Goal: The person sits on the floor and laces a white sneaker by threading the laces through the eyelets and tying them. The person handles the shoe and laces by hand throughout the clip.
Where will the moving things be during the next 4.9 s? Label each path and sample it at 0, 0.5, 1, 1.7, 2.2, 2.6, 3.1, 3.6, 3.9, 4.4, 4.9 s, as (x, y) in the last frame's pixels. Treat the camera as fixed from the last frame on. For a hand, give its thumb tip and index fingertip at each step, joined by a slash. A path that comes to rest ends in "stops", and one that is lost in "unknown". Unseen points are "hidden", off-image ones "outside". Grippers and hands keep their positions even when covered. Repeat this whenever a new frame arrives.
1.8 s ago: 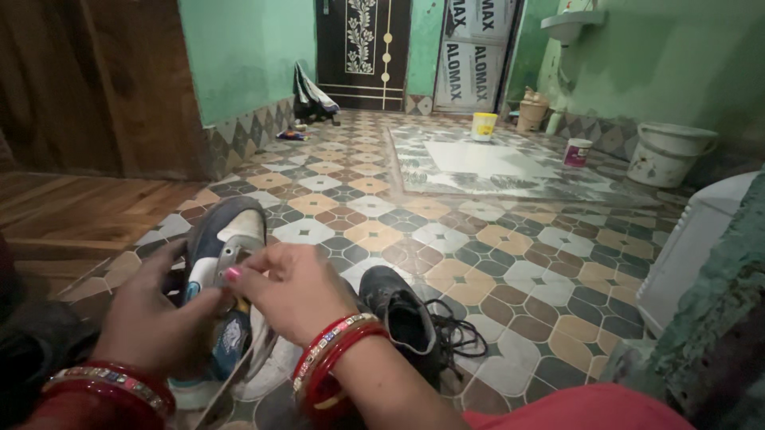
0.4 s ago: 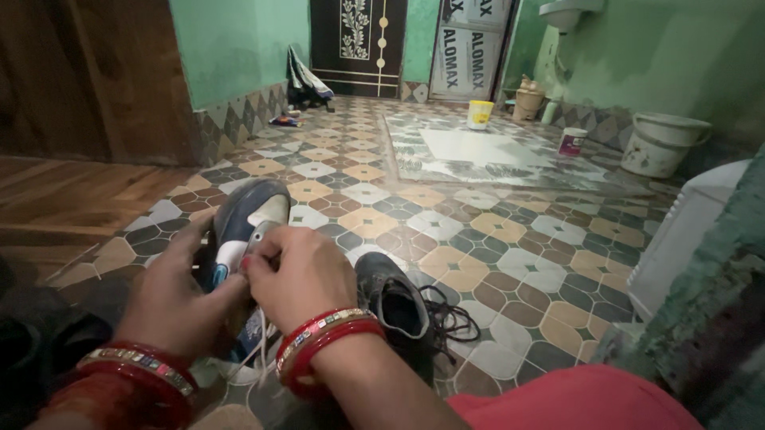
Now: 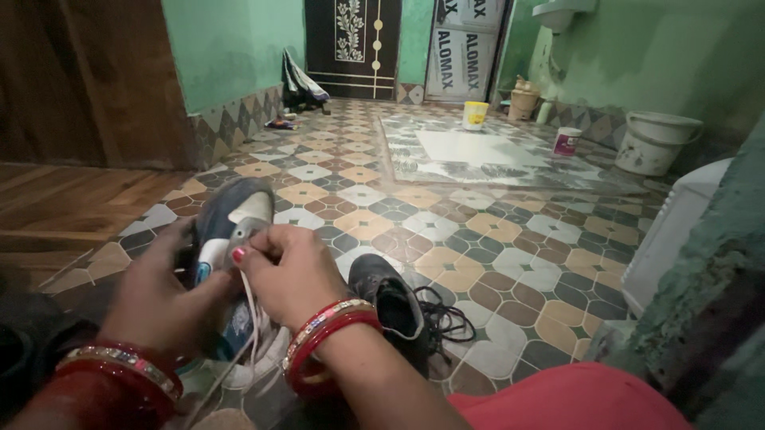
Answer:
white and navy sneaker: (235, 257) (212, 249) (242, 248) (212, 284) (218, 274) (219, 274) (159, 280) (162, 273) (211, 253) (234, 260) (230, 262)
white shoelace: (251, 305) (229, 302) (259, 324) (219, 295) (239, 315) (243, 303) (238, 239) (243, 267) (258, 259) (270, 309) (264, 291)
left hand: (233, 268)/(199, 226) (216, 263)/(164, 217) (248, 278)/(215, 219) (205, 286)/(177, 268) (205, 287)/(172, 259) (211, 295)/(173, 250) (155, 292)/(116, 278) (154, 281)/(128, 264) (204, 266)/(167, 230) (227, 282)/(205, 221) (215, 280)/(201, 230)
right hand: (242, 255)/(252, 266) (212, 250)/(231, 261) (246, 269)/(257, 272) (213, 244)/(208, 250) (232, 264)/(257, 260) (251, 278)/(268, 288) (287, 199)/(280, 202) (284, 203)/(293, 210) (257, 265)/(280, 249) (263, 270)/(280, 278) (256, 257)/(257, 264)

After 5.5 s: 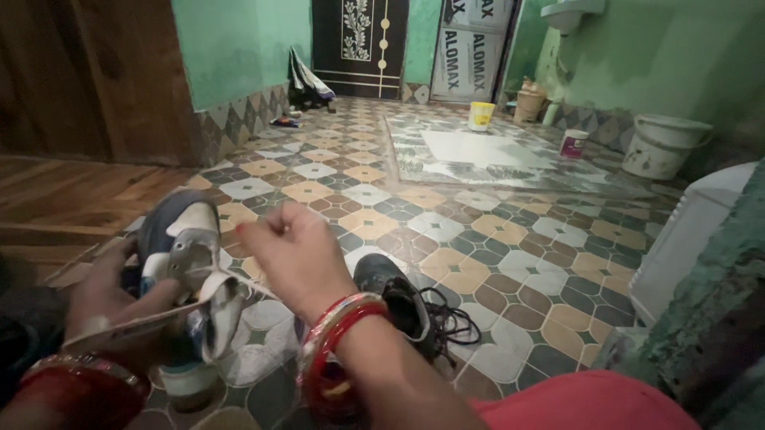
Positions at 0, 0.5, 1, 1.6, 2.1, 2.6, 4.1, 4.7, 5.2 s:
white and navy sneaker: (191, 269) (219, 249) (222, 235) (211, 242) (222, 301) (250, 351) (242, 344) stops
white shoelace: (253, 287) (270, 282) (273, 261) (275, 275) (281, 290) (270, 336) (259, 303) (188, 265) (147, 177)
left hand: (177, 284)/(146, 248) (208, 262)/(180, 220) (204, 245)/(179, 202) (192, 240)/(176, 217) (201, 284)/(203, 288) (237, 328)/(258, 351) (248, 314)/(266, 326) (174, 231)/(193, 245) (149, 147)/(177, 168)
right hand: (242, 224)/(255, 240) (253, 248)/(252, 261) (275, 215)/(274, 225) (266, 237)/(257, 247) (265, 290)/(275, 289) (269, 338)/(282, 342) (260, 238)/(245, 208) (220, 259)/(208, 238) (167, 159)/(175, 162)

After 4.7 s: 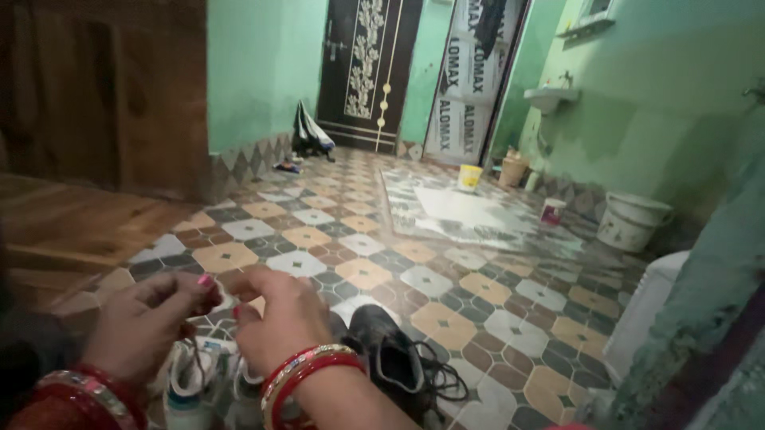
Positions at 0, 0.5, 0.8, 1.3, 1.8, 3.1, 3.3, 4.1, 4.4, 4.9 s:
white shoelace: (209, 313) (192, 235) (190, 183) (181, 167) (179, 182) (161, 226) (161, 229) (151, 197) (137, 216) (162, 289)
left hand: (197, 279)/(211, 293) (194, 207)/(212, 224) (182, 167)/(201, 177) (182, 143)/(201, 154) (177, 172)/(185, 185) (157, 196)/(170, 205) (149, 213)/(163, 216) (127, 201)/(141, 201) (87, 221)/(96, 222) (194, 221)/(202, 216)
right hand: (244, 311)/(234, 290) (220, 226)/(223, 226) (215, 175)/(207, 162) (208, 149)/(203, 143) (189, 164)/(191, 162) (181, 186)/(194, 202) (174, 180)/(196, 208) (177, 206)/(194, 207) (190, 216)/(206, 217) (207, 225)/(219, 227)

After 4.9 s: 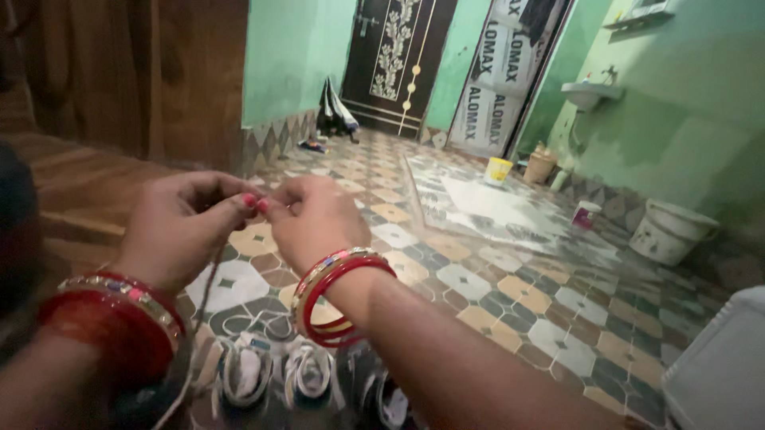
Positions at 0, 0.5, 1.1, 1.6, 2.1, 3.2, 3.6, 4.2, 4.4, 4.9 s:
white and navy sneaker: (243, 376) (243, 376) (246, 378) (251, 380) (277, 341) (317, 279) (312, 267) (264, 208) (253, 220) (232, 224)
white shoelace: (213, 272) (245, 301) outside outside outside hidden hidden hidden hidden hidden
left hand: (249, 200)/(256, 195) (212, 273)/(223, 263) (249, 356)/(242, 340) (230, 379)/(219, 351) (223, 339)/(232, 313) (243, 300)/(240, 277) (239, 308)/(241, 261) (249, 267)/(245, 235) (220, 248)/(203, 228) (227, 223)/(232, 253)
right hand: (266, 206)/(276, 209) (252, 309)/(260, 293) (266, 401)/(262, 370) (277, 402)/(286, 379) (271, 342)/(282, 355) (258, 292)/(256, 290) (255, 259)/(262, 269) (270, 237)/(267, 237) (268, 231)/(269, 228) (244, 249)/(266, 214)

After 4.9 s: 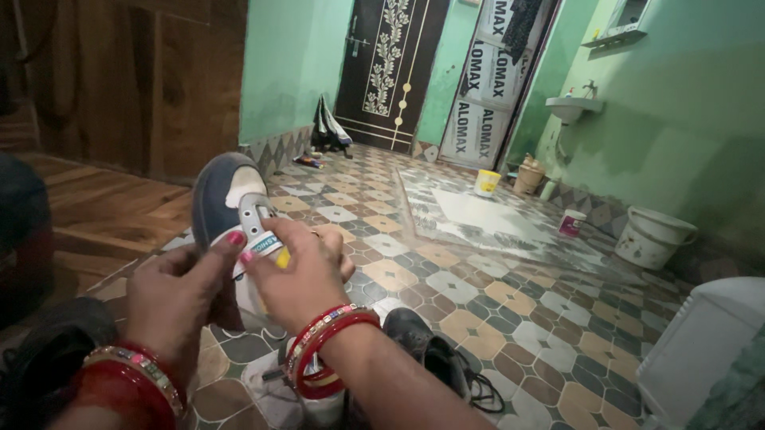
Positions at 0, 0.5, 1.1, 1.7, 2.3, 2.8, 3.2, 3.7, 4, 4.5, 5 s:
white and navy sneaker: (243, 239) (237, 239) (229, 272) (220, 242) (220, 254) (222, 260) (224, 262) (224, 265) (244, 269) (257, 279) (254, 276)
left hand: (233, 238)/(237, 265) (224, 227)/(232, 262) (219, 242)/(211, 274) (215, 230)/(212, 260) (208, 238)/(188, 260) (204, 237)/(195, 254) (200, 242)/(188, 256) (200, 237)/(188, 260) (207, 242)/(198, 255) (235, 257)/(243, 249) (233, 261)/(232, 258)
right hand: (248, 262)/(268, 229) (247, 253)/(257, 234) (255, 253)/(246, 235) (221, 260)/(249, 269) (264, 276)/(241, 235) (254, 254)/(263, 237) (218, 279)/(244, 259) (225, 283)/(239, 262) (239, 284)/(260, 263) (253, 282)/(270, 268) (254, 278)/(264, 262)

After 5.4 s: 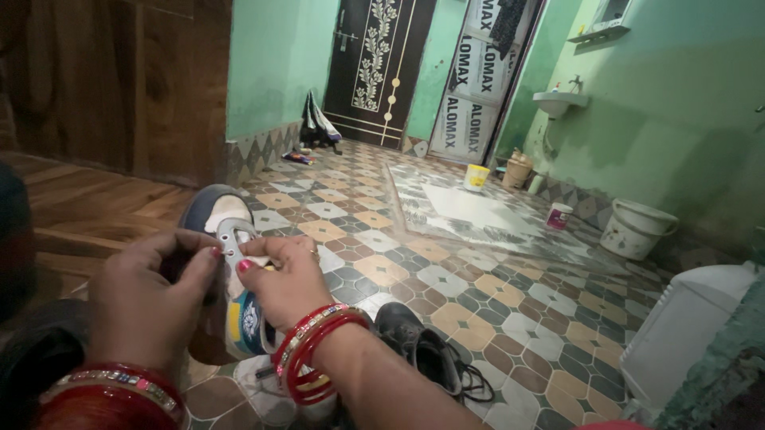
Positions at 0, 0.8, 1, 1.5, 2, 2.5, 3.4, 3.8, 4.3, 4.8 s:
white and navy sneaker: (231, 275) (227, 242) (236, 242) (243, 243) (237, 239) (236, 236) (224, 239) (219, 243) (212, 245) (213, 251)
white shoelace: (222, 257) (230, 266) (232, 269) (237, 274) (236, 279) (228, 264) (245, 330) (246, 348) (236, 342) (225, 333)
left hand: (212, 256)/(214, 252) (228, 258)/(216, 258) (228, 258)/(227, 250) (232, 266)/(233, 260) (229, 272)/(227, 263) (222, 269)/(196, 267) (231, 255)/(232, 265) (220, 271)/(222, 269) (216, 263)/(226, 272) (213, 259)/(221, 273)
right hand: (239, 266)/(241, 256) (254, 272)/(247, 253) (260, 268)/(254, 252) (262, 273)/(260, 259) (256, 275)/(256, 262) (248, 280)/(252, 268) (266, 277)/(248, 265) (248, 283)/(237, 288) (247, 268)/(234, 268) (258, 277)/(236, 282)

